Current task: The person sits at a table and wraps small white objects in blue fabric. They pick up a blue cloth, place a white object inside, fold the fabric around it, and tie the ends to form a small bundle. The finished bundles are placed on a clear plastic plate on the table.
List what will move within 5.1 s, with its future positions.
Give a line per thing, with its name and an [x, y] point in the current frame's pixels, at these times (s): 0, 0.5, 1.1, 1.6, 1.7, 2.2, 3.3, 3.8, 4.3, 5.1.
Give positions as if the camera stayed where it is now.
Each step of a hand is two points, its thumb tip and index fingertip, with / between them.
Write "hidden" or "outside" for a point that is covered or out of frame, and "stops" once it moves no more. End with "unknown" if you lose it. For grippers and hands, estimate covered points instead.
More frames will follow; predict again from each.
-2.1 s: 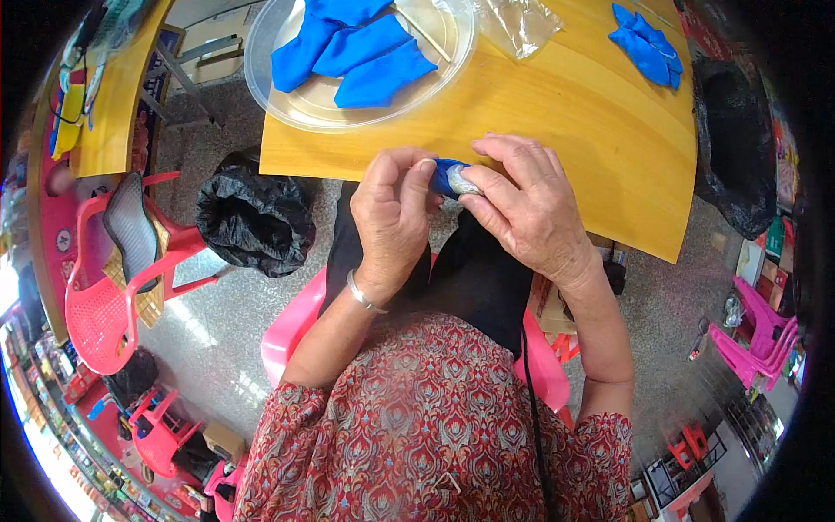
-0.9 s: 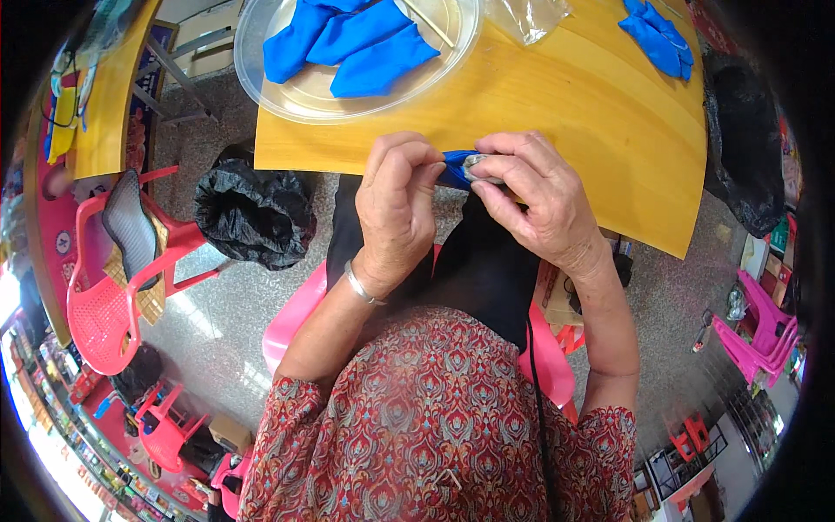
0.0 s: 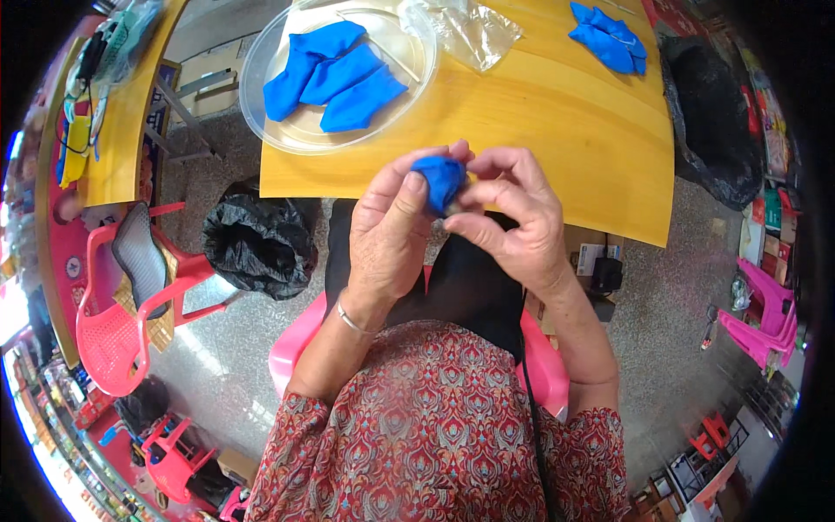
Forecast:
blue fabric pouch: [438, 180] [426, 170] [419, 159] [405, 165] [410, 168] [394, 191] [394, 184] [405, 190] [407, 192] [399, 169]
small whitish plastic-wrapped packet: [455, 204] [449, 198] [429, 196] [431, 191] [435, 195] [420, 222] [408, 227] [414, 237] [417, 224] [401, 192]
left hand: [415, 173]/[441, 148] [412, 185]/[435, 154] [397, 174]/[430, 136] [379, 189]/[432, 153] [390, 195]/[433, 154] [379, 217]/[421, 161] [343, 201]/[432, 149] [371, 188]/[439, 157] [404, 223]/[421, 193] [411, 179]/[396, 169]
right hand: [449, 228]/[456, 197] [434, 247]/[441, 186] [407, 260]/[424, 182] [422, 227]/[427, 184] [425, 232]/[430, 187] [427, 244]/[429, 214] [426, 244]/[433, 223] [440, 225]/[436, 215] [430, 214]/[433, 211] [427, 208]/[437, 190]

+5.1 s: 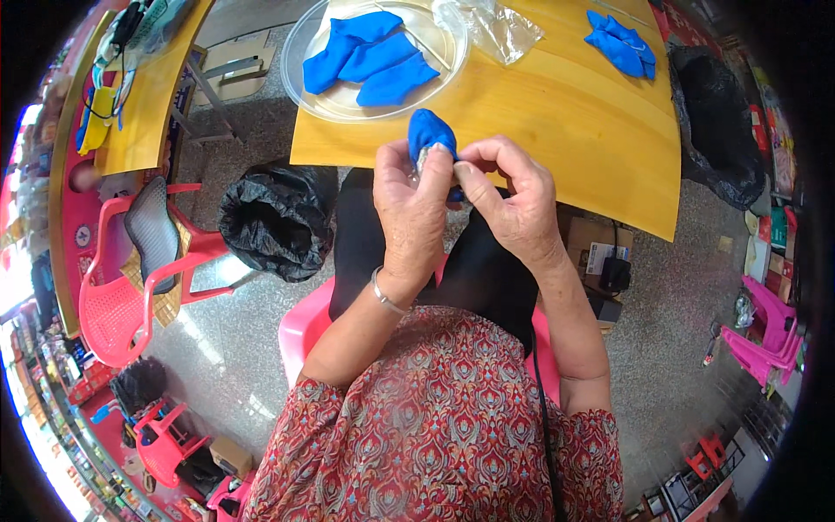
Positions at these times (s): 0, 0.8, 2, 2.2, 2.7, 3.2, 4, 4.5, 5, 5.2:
blue fabric pouch: [432, 138] [421, 152] [437, 167] [437, 168] [432, 169] [421, 168] [420, 164] [435, 171] stops
small whitish plastic-wrapped packet: [432, 159] [447, 167] [471, 174] [469, 173] [463, 176] [460, 170] [456, 150] hidden hidden hidden
left hand: [442, 147]/[427, 141] [417, 155]/[417, 134] [452, 186]/[444, 145] [454, 188]/[448, 154] [414, 169]/[427, 151] [412, 187]/[419, 147] [431, 185]/[410, 149] [443, 188]/[430, 154] stops
right hand: [456, 174]/[465, 159] [448, 177]/[452, 140] [453, 175]/[469, 164] [450, 174]/[468, 159] [462, 203]/[485, 169] [450, 208]/[457, 182] [444, 173]/[449, 163] [470, 177]/[471, 173] [462, 185]/[469, 175] [466, 190]/[472, 182]

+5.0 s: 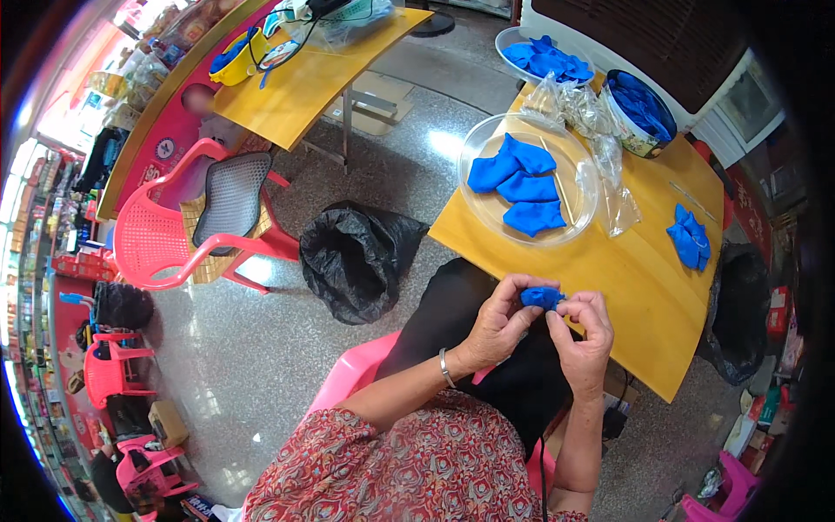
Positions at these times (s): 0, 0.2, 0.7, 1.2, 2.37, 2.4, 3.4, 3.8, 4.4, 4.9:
blue fabric pouch: [541, 298] [541, 300] [531, 293] [529, 300] [565, 285] [565, 284] [558, 278] [559, 280] [554, 299] [553, 301]
small whitish plastic-wrapped packet: hidden hidden hidden [539, 314] [565, 300] [565, 300] [555, 287] [562, 289] [570, 300] [567, 309]
left hand: [537, 309]/[541, 284] [539, 313]/[541, 287] [527, 297]/[528, 278] [522, 288]/[532, 273] [552, 317]/[549, 309] [551, 317]/[548, 309] [537, 312]/[546, 307] [550, 316]/[556, 308] [549, 273]/[571, 266] [550, 290]/[565, 271]
right hand: [554, 316]/[563, 312] [554, 321]/[563, 317] [545, 317]/[555, 307] [539, 325]/[549, 313] [569, 300]/[574, 284] [569, 300]/[574, 285] [555, 287]/[570, 269] [561, 290]/[569, 280] [564, 307]/[580, 293] [535, 348]/[562, 306]

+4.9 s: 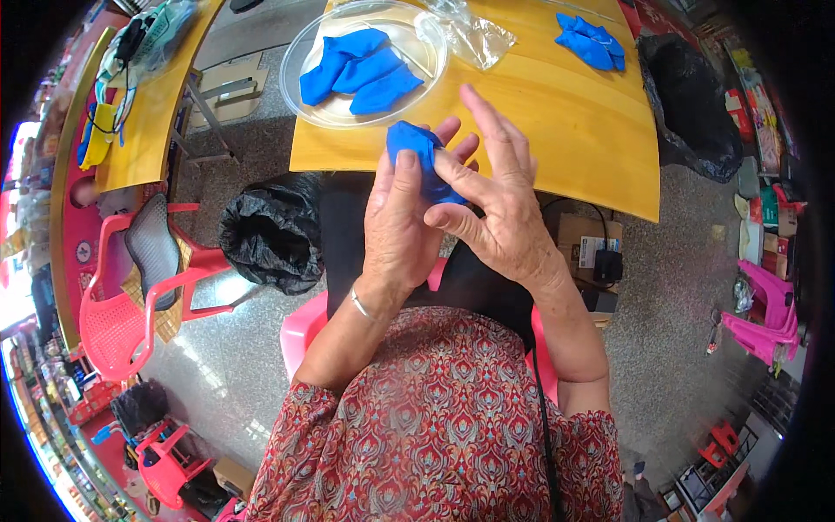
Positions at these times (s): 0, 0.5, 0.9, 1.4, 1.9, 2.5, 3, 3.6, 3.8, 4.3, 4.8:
blue fabric pouch: [420, 159] [419, 165] [464, 188] [448, 190] [468, 185] [464, 191] [459, 183] [439, 185] [432, 181] [417, 179] [410, 181]
small whitish plastic-wrapped packet: [443, 159] [439, 171] [458, 198] [447, 194] [470, 173] hidden hidden hidden hidden hidden hidden
left hand: [399, 148]/[423, 122] [380, 155]/[416, 113] [440, 185]/[447, 155] [460, 197]/[453, 170] [462, 190]/[441, 161] [441, 191]/[432, 161] [438, 188]/[426, 158] [416, 181]/[418, 160] [405, 175]/[410, 159] [384, 174]/[397, 153] [401, 184]/[391, 157]
right hand: [421, 221]/[435, 160] [451, 216]/[471, 175] [485, 197]/[486, 176] [478, 211]/[472, 197] [499, 175]/[496, 161] [464, 208]/[472, 168] [464, 205]/[469, 172] [448, 205]/[451, 175] [445, 201]/[448, 174] [455, 196]/[466, 174] [452, 200]/[460, 182]

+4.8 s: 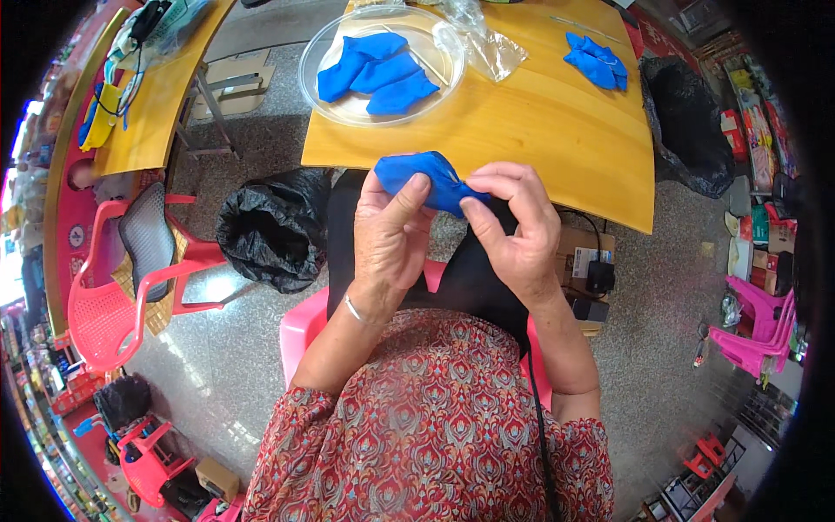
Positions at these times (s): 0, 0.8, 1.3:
blue fabric pouch: [429, 180] [440, 190] [463, 199]
left hand: [421, 182]/[411, 157] [453, 204]/[435, 145] [455, 195]/[457, 165]
right hand: [468, 200]/[477, 184] [462, 240]/[456, 192] [484, 192]/[477, 186]

